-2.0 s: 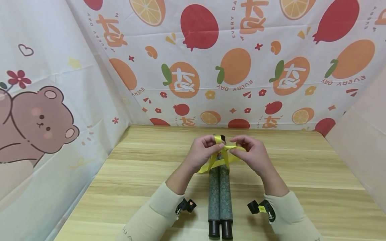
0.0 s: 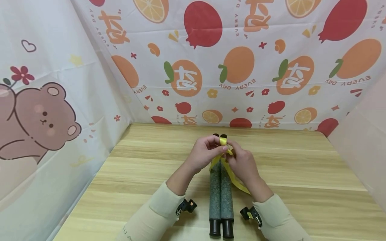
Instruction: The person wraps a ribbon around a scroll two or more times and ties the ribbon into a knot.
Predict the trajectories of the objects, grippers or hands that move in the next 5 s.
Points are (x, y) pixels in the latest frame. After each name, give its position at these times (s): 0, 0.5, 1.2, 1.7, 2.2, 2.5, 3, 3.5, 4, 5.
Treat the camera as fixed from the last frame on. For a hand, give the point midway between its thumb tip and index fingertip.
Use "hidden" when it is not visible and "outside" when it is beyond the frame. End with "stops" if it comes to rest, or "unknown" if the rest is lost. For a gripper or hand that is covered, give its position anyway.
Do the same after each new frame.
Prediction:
yellow ribbon: (223, 155) (222, 149) (219, 148) (222, 162) (221, 168) stops
left hand: (217, 148) (212, 145) (200, 138) (189, 135) (194, 152) (195, 163) (196, 164) (195, 167) (192, 166) (182, 154)
right hand: (215, 148) (217, 145) (242, 137) (243, 142) (231, 161) (232, 170) (240, 172) (243, 175) (244, 179) (249, 171)

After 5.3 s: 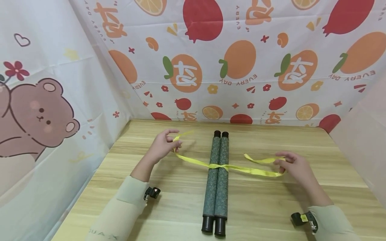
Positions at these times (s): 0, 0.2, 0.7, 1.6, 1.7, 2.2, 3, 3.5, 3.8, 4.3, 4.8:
left hand: (171, 137) (164, 136) (168, 145) (196, 176) (196, 176) (204, 169) (205, 158) (206, 154) (207, 158) (208, 161) (209, 166)
right hand: (265, 158) (274, 158) (264, 157) (223, 170) (224, 170) (224, 171) (226, 170) (228, 174) (238, 175) (254, 142) (208, 122)

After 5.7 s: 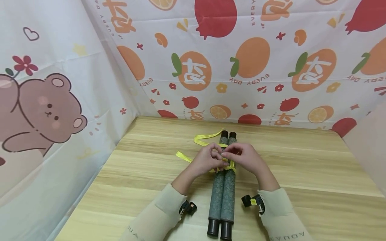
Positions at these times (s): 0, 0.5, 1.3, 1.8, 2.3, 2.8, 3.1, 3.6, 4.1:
left hand: (216, 159) (218, 156) (194, 146) (188, 144) (200, 168) (231, 196) (225, 190) (220, 164) (219, 163)
right hand: (213, 154) (213, 160) (214, 160) (214, 160) (216, 159) (215, 159) (216, 160) (215, 160) (220, 157)

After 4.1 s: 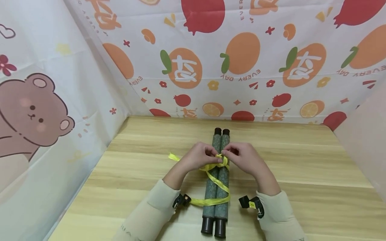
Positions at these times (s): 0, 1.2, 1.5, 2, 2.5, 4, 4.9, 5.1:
right hand: (212, 155) (220, 172) (226, 173) (218, 168) (215, 162) (211, 158) (213, 153) (215, 153)

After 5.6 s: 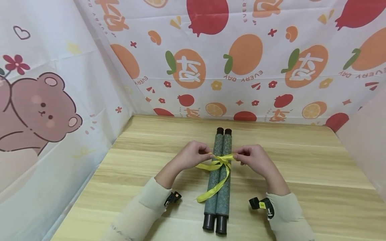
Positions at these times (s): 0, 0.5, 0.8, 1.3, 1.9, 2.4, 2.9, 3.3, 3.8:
left hand: (202, 158) (197, 158) (194, 158) (191, 158) stops
right hand: (223, 155) (230, 160) (233, 160) (236, 162) (239, 164) (242, 165) (244, 165) stops

